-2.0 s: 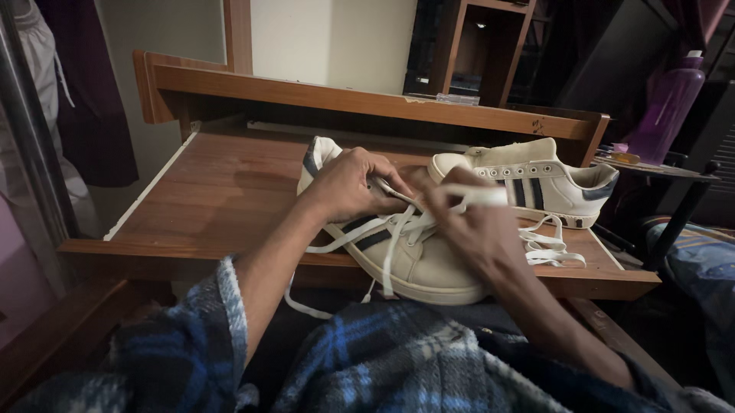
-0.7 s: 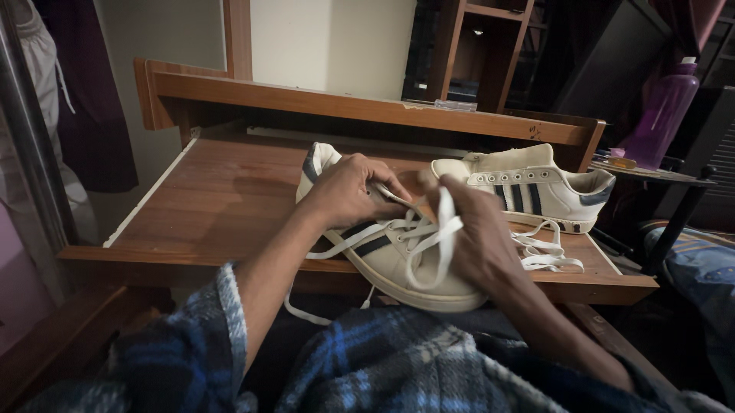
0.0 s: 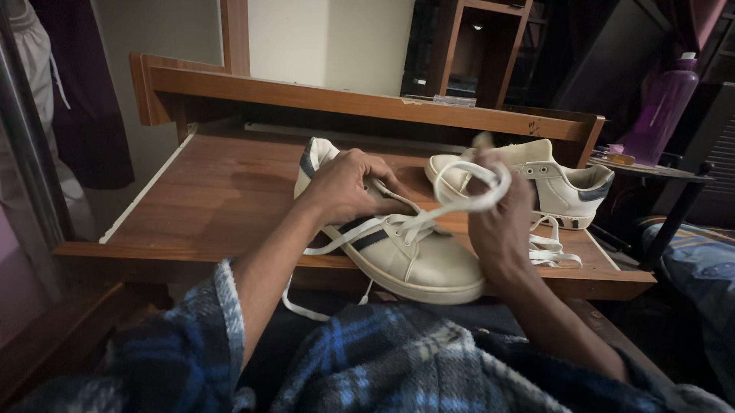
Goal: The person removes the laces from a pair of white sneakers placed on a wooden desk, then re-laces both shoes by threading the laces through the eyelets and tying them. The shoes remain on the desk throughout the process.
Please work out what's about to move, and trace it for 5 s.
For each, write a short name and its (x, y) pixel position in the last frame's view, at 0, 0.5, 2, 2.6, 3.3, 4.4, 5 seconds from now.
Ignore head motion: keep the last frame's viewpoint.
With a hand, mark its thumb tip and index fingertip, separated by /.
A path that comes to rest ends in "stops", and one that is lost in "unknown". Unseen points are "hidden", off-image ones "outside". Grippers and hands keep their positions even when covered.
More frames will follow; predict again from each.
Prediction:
white shoelace: (443, 208) (436, 214) (372, 235) (363, 145) (404, 226) (409, 216) (409, 218)
left hand: (409, 216)/(403, 199) (400, 196)/(374, 175) (367, 244)/(358, 230) (306, 49)/(328, 42) (374, 233)/(399, 205) (391, 258)/(390, 214) (391, 245)/(394, 202)
right hand: (477, 157)/(463, 183) (451, 174)/(467, 193) (412, 230)/(411, 215) (403, 236)/(406, 218) (391, 245)/(403, 222) (412, 227)/(411, 219) (418, 198)/(414, 207)

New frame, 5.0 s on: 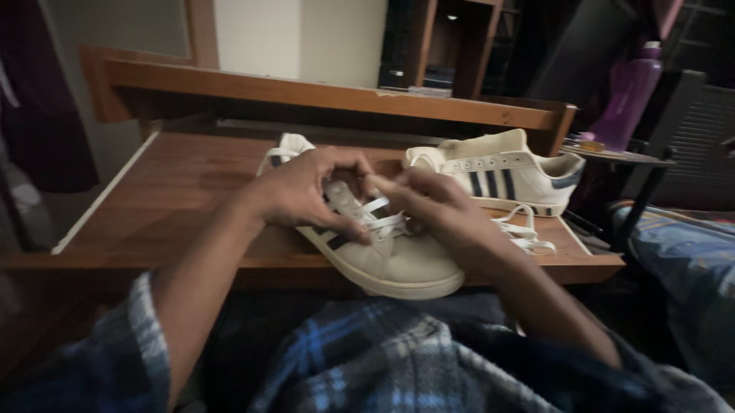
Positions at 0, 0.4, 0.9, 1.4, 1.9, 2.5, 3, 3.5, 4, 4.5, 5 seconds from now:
white shoelace: (381, 215) (383, 210) (390, 211) (408, 196) (391, 198) (388, 224) (395, 229) (406, 216) (424, 212) (402, 223) (391, 243)
right hand: (390, 194)/(387, 202) (372, 199)/(385, 217) (356, 219)/(368, 201) (366, 196)/(401, 171) (371, 211)/(371, 204) (372, 228)/(375, 197) (363, 210)/(374, 191) (372, 199)/(392, 200) (391, 175)/(405, 189) (385, 196)/(406, 197) (355, 228)/(378, 201)

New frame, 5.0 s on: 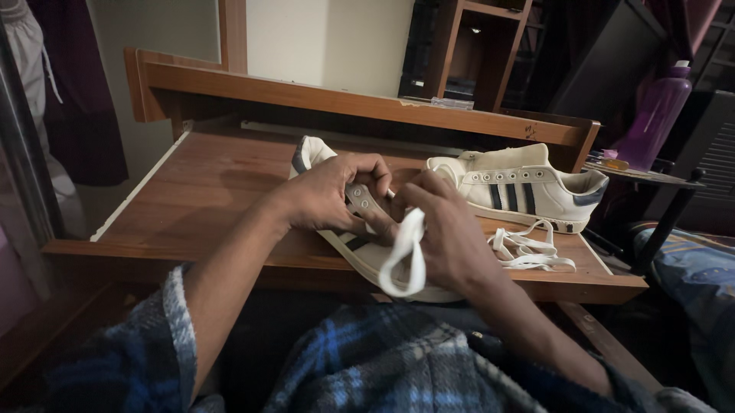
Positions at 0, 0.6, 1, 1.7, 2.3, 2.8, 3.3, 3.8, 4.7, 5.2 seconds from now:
white shoelace: (405, 247) (440, 222) (403, 248) (447, 194) (396, 206) (364, 150) (283, 162) (350, 232) (408, 219) (408, 221)
left hand: (383, 239)/(383, 197) (379, 242)/(371, 200) (383, 243)/(379, 199) (382, 241)/(380, 201) (376, 206)/(379, 208) (371, 175)/(347, 174) (232, 72)/(218, 78) (383, 138)/(386, 117) (409, 229)/(413, 203) (404, 223)/(414, 204)
right hand: (373, 229)/(395, 205) (464, 175)/(420, 180) (389, 205)/(391, 204) (448, 164)/(441, 178) (427, 241)/(422, 218) (434, 186)/(432, 173) (426, 222)/(409, 206) (425, 225)/(408, 208) (428, 224)/(430, 224) (407, 202)/(423, 229)

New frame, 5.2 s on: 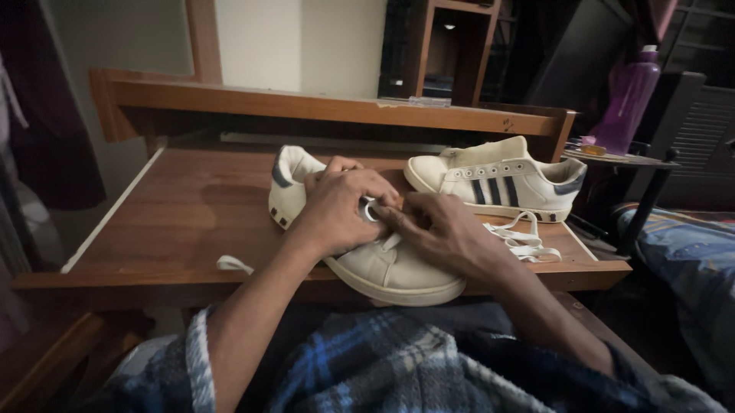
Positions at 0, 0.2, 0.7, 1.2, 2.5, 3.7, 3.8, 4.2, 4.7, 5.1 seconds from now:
white shoelace: (387, 229) (389, 229) (399, 225) (389, 229) (395, 225) (407, 213) (409, 216) (411, 212) (420, 206) (430, 213)
right hand: (384, 210)/(402, 236) (390, 217)/(407, 232) (411, 200)/(420, 228) (383, 200)/(400, 236) (416, 192)/(424, 220) (396, 199)/(396, 216) (399, 194)/(406, 223) (394, 199)/(396, 211) (384, 204)/(393, 216) (432, 176)/(430, 194)

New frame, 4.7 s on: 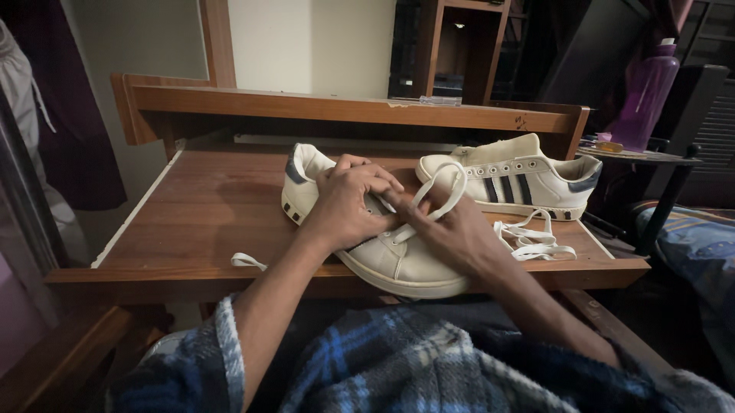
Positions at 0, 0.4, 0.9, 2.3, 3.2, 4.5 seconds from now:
white shoelace: (434, 201) (445, 208) (459, 208) (449, 209) (472, 211) (363, 243)
left hand: (405, 223)/(398, 205) (407, 226)/(400, 204) (405, 225)/(400, 206) (401, 226)/(398, 207) (395, 222)/(394, 204) (361, 237)/(368, 222)
right hand: (399, 200)/(408, 212) (447, 171)/(445, 189) (452, 175)/(442, 199) (411, 197)/(421, 226) (481, 170)/(465, 195) (394, 244)/(386, 228)

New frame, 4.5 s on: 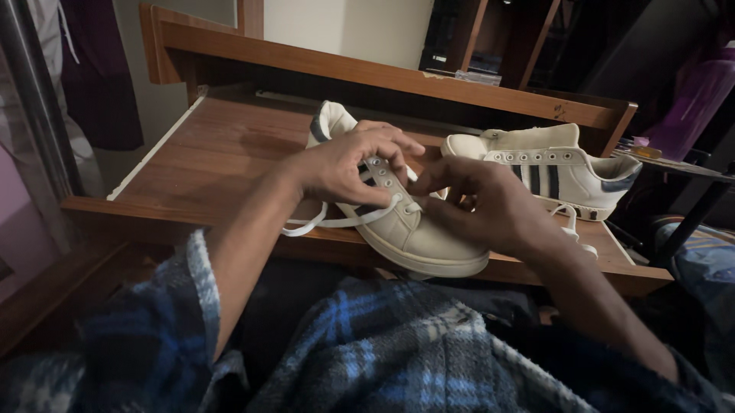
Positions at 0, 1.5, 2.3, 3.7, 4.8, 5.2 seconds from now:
white shoelace: (388, 206) (415, 191) (398, 192) (406, 190) (417, 196) (417, 193)
right hand: (421, 213)/(414, 195) (437, 170)/(439, 168) (419, 215)/(407, 206) (440, 190)/(442, 149) (464, 171)/(471, 168) (457, 177)/(464, 145)

